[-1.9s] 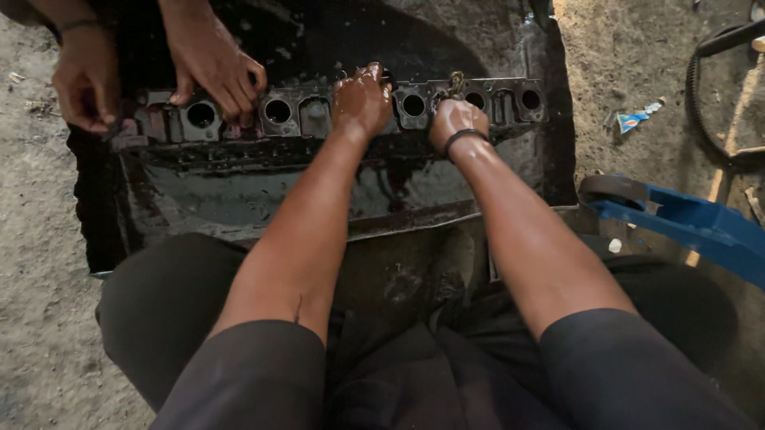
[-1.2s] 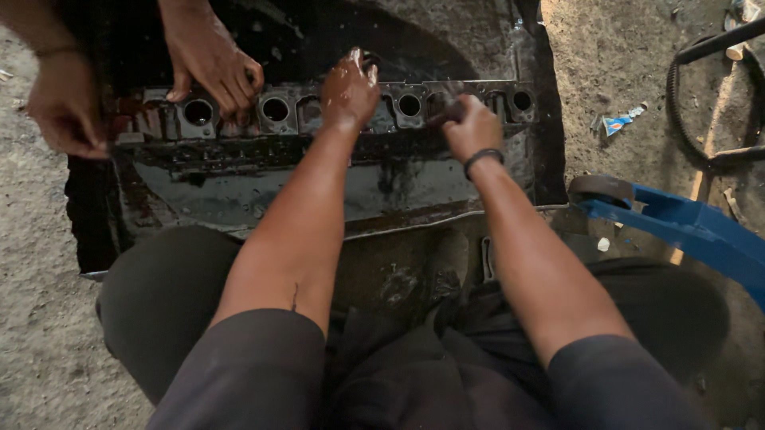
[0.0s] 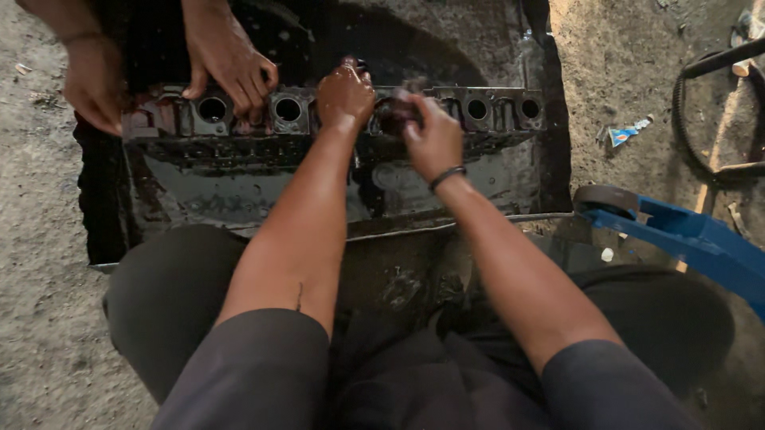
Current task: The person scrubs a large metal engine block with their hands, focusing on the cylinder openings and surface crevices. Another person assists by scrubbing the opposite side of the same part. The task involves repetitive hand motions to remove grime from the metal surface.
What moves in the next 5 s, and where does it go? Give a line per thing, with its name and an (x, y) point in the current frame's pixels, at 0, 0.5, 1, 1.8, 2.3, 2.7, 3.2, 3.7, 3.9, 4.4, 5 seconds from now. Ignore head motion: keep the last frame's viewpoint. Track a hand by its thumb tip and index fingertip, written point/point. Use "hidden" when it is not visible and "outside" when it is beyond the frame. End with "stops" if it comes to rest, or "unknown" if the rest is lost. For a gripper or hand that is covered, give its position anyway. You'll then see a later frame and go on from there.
dark wet rag: (400, 116) (397, 100) (394, 102) (384, 115) (392, 110) (388, 121) (386, 112) (384, 120) (378, 155) (418, 184) (411, 192)
small dark scouring pad: (360, 66) (360, 71) (360, 68) (364, 65) (364, 66) (363, 68) (362, 70) (365, 72) (366, 68) (377, 56) (406, 122)
left hand: (364, 73)/(351, 67) (365, 75)/(350, 67) (363, 72)/(346, 60) (367, 69)/(354, 63) (367, 72)/(353, 61) (367, 74)/(353, 65) (364, 72)/(352, 64) (368, 77)/(357, 70) (368, 77)/(360, 71) (387, 60)/(365, 43) (419, 109)/(406, 107)
right hand: (411, 123)/(414, 97) (381, 142)/(383, 107) (386, 126)/(381, 112) (383, 117)/(389, 103) (379, 133)/(387, 101) (395, 138)/(391, 124) (401, 112)/(397, 98) (385, 135)/(380, 123) (384, 182)/(385, 181) (417, 181)/(422, 173) (387, 146)/(422, 105)

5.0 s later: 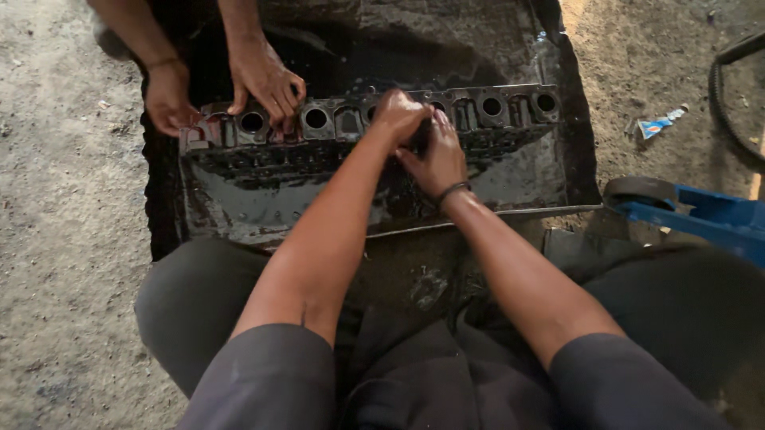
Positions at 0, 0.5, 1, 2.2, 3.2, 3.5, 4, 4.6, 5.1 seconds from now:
small dark scouring pad: (421, 127) (447, 125) (460, 117) hidden hidden hidden hidden (450, 119) hidden
left hand: (434, 114)/(422, 113) (439, 119)/(433, 114) (434, 109)/(424, 106) (374, 160)/(359, 105) (372, 165)/(362, 103) (372, 166)/(360, 103) (379, 163)/(359, 104) stops
right hand: (402, 151)/(434, 110) (452, 124)/(445, 120) (457, 122)/(459, 107) (445, 119)/(444, 96) (449, 110)/(446, 92) (422, 122)/(420, 98) (430, 121)/(430, 103) (469, 110)/(464, 94) (437, 114)/(436, 98)

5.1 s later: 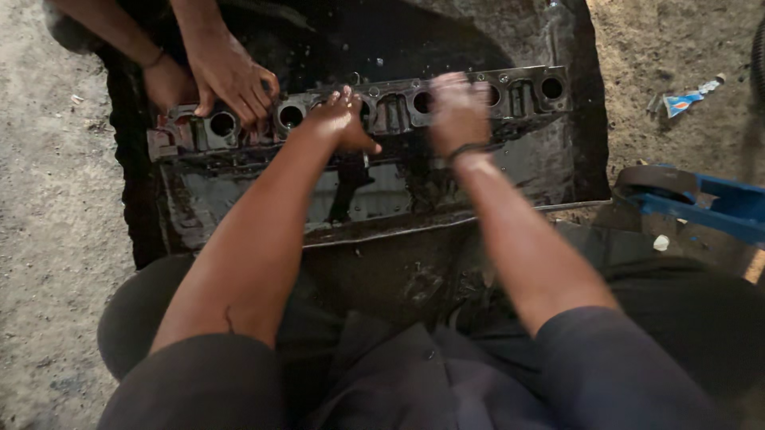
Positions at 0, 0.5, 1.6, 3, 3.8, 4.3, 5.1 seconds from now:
right hand: (442, 98)/(441, 79) (418, 107)/(411, 84) (437, 97)/(433, 85) (469, 86)/(474, 61) (440, 89)/(440, 71) (447, 86)/(441, 69) (480, 80)/(486, 75)

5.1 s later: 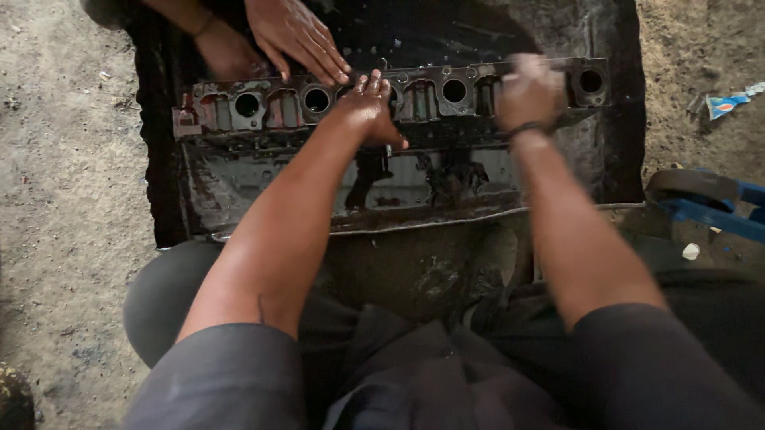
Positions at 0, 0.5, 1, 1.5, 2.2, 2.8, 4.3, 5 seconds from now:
right hand: (515, 75)/(522, 69) (548, 62)/(553, 38) (562, 63)/(558, 44) (544, 71)/(542, 53) (564, 73)/(564, 54) (546, 77)/(544, 59) (579, 72)/(585, 58) (583, 78)/(586, 61)

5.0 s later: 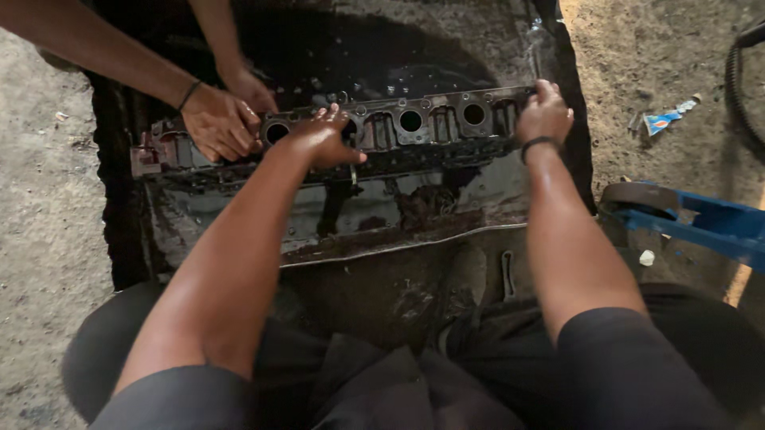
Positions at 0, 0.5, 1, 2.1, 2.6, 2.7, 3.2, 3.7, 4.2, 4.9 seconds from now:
small dark scouring pad: (530, 98) (523, 97) (516, 97) hidden hidden hidden (528, 87) (517, 91) stops
right hand: (524, 98)/(526, 83) (503, 100)/(505, 82) (517, 96)/(523, 80) (524, 92)/(534, 71) (504, 103)/(517, 83) (515, 98)/(525, 79) (524, 89)/(529, 81) (509, 101)/(521, 91) (511, 96)/(522, 80) (516, 96)/(519, 79)

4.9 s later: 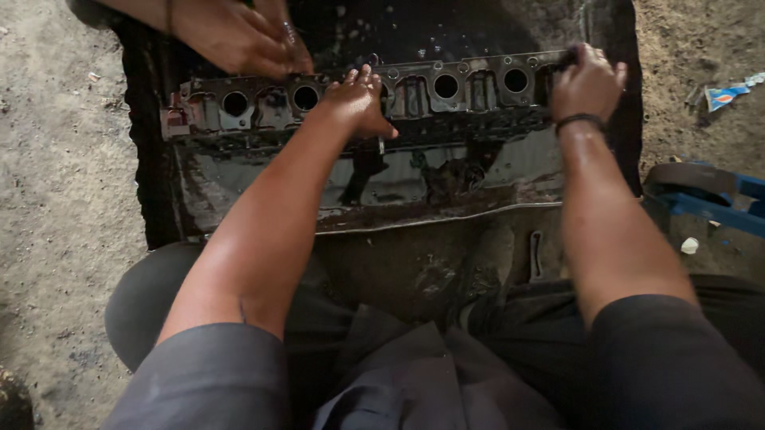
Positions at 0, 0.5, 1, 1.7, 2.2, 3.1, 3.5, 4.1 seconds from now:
small dark scouring pad: (571, 57) (574, 62) (567, 58) (553, 63) (587, 61) (572, 60) (518, 68) hidden
right hand: (573, 65)/(578, 46) (579, 69)/(583, 51) (570, 64)/(570, 49) (557, 68)/(557, 49) (589, 67)/(592, 49) (574, 65)/(572, 47) (526, 68)/(523, 54) (585, 61)/(583, 47)

